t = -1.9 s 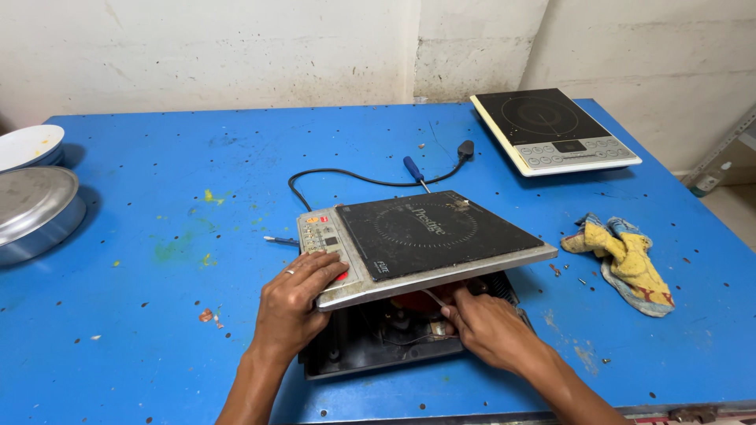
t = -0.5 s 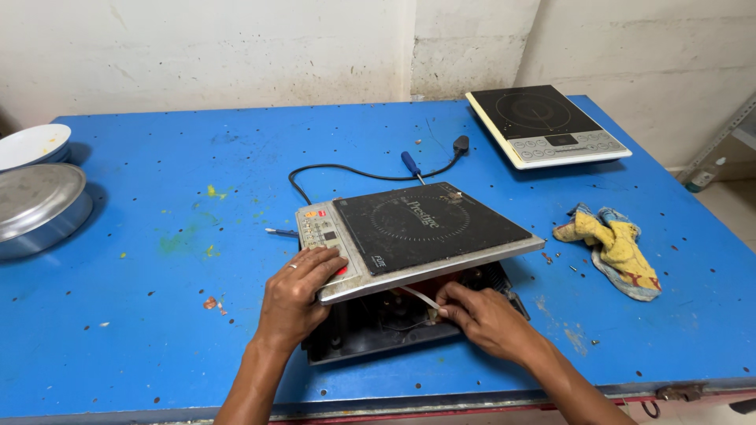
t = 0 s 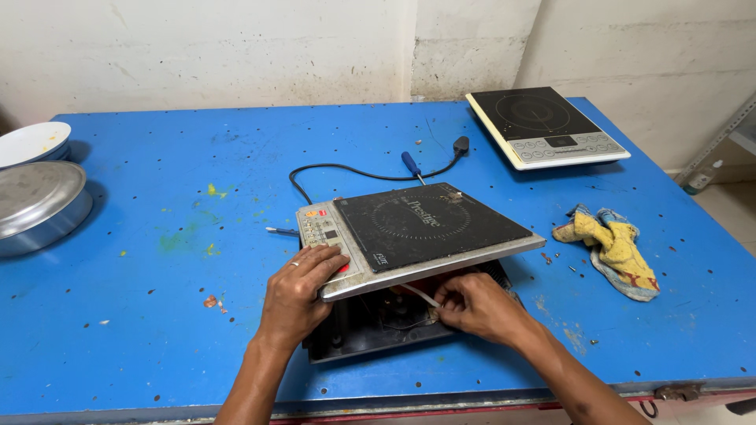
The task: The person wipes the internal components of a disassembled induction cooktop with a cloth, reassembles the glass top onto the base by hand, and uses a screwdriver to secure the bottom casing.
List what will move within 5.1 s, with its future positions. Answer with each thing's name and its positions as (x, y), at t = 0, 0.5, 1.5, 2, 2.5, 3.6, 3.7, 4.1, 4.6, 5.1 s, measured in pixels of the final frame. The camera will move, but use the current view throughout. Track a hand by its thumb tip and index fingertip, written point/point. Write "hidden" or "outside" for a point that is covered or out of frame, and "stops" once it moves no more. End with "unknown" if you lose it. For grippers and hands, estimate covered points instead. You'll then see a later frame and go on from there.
left hand: (333, 285)/(345, 255) (334, 289)/(346, 260) (328, 307)/(333, 268) (393, 356)/(384, 352) (431, 314)/(428, 332) (428, 316)/(417, 330) (428, 316)/(417, 329) (427, 316)/(419, 329) (425, 333)/(425, 322) (426, 354)/(420, 314)
right hand: (439, 312)/(437, 304) (445, 312)/(438, 302) (442, 311)/(433, 307) (446, 312)/(432, 307) (443, 314)/(433, 309) (460, 323)/(436, 314) (457, 323)/(436, 312) (459, 326)/(433, 312) (464, 323)/(433, 313) (468, 327)/(438, 316)

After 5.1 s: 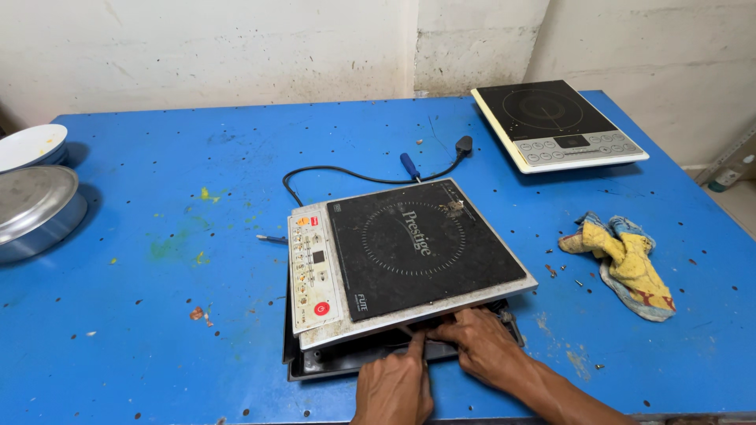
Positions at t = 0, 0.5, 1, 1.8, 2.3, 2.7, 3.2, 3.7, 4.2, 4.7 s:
Prestige cooktop glass top: (403, 253) (403, 253) (403, 253) (399, 264) (400, 260) (399, 267) (402, 270) (397, 284) stops
left hand: (418, 376)/(414, 331) (408, 382)/(411, 338) (410, 387)/(416, 345) (283, 287)/(290, 287) (297, 283)/(291, 278) (293, 288)/(285, 267) (289, 294)/(280, 267) (287, 302)/(278, 277) (285, 306)/(279, 283) (286, 301)/(283, 283)
right hand: (465, 346)/(433, 333) (462, 344)/(426, 326) (461, 351)/(431, 341) (509, 250)/(503, 236) (495, 251)/(492, 242) (499, 273)/(497, 260) (509, 287)/(509, 267) (497, 298)/(500, 279) stops

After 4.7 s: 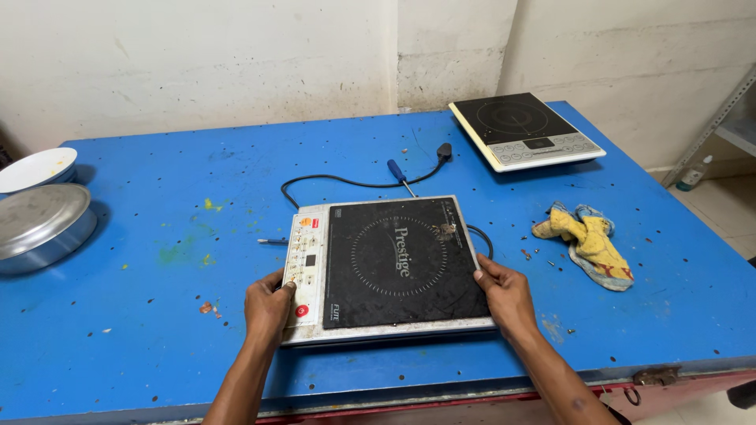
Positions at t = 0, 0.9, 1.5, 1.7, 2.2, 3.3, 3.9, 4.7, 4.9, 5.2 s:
Prestige cooktop glass top: (387, 264) (385, 264) (386, 266) (386, 266) (387, 266) (383, 256) (397, 198) hidden hidden hidden
black plastic cooktop base: (390, 340) (390, 340) (386, 338) (387, 340) (389, 339) (385, 321) (395, 143) (412, 283) (415, 277) (411, 271)
left hand: (291, 284)/(287, 270) (290, 288)/(287, 272) (290, 290)/(287, 274) (291, 290)/(287, 274) (293, 271)/(295, 273) (299, 246)/(308, 257) (297, 215)/(300, 201) (313, 306)/(314, 275) (319, 299)/(323, 270) (308, 296)/(328, 263)
right hand: (476, 271)/(477, 254) (476, 273)/(477, 256) (478, 273)/(479, 256) (477, 275)/(478, 257) (474, 257)/(468, 253) (453, 230)/(454, 246) (490, 196)/(484, 181) (487, 297)/(492, 248) (486, 285)/(489, 243) (496, 279)/(485, 240)

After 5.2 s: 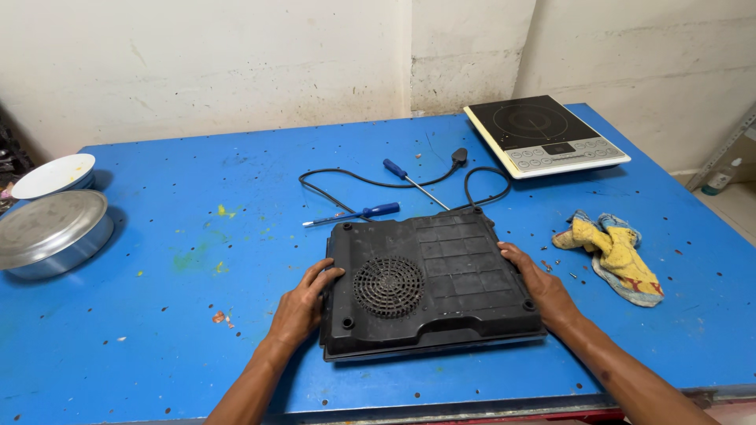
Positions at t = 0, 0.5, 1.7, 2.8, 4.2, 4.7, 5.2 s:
black plastic cooktop base: (425, 282) (423, 284) (402, 279) stops
long blue-handled screwdriver: (413, 182) (413, 182) (413, 182) (413, 182) (390, 179) (388, 175) (375, 162)
left hand: (318, 305)/(339, 271) (315, 299)/(341, 272) (335, 280)/(314, 268) (338, 280)/(316, 267) (336, 280)/(314, 268) (340, 291)/(351, 247) (348, 275)/(361, 254)
right hand: (513, 291)/(503, 249) (531, 285)/(501, 260) (575, 270)/(580, 262) (522, 307)/(503, 296) (434, 195)/(434, 195) (429, 186)/(430, 181) (416, 178)/(414, 175)

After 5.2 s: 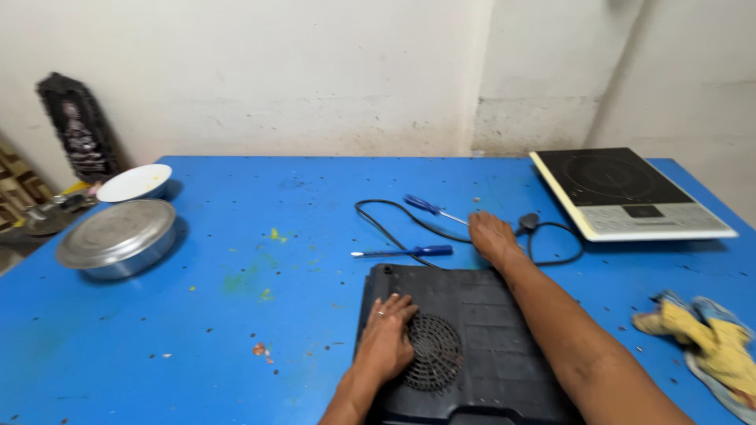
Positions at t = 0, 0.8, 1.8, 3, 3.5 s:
long blue-handled screwdriver: (441, 211) (660, 289) (635, 321) (644, 335) (654, 342)
left hand: (398, 331)/(413, 307) (593, 378)/(595, 358) (600, 402)/(595, 395) (595, 397)/(599, 390) (597, 395)/(600, 389)
right hand: (477, 227)/(475, 223) (624, 342)/(618, 338) (605, 381)/(607, 372) (606, 386)/(613, 380) (607, 386)/(620, 382)

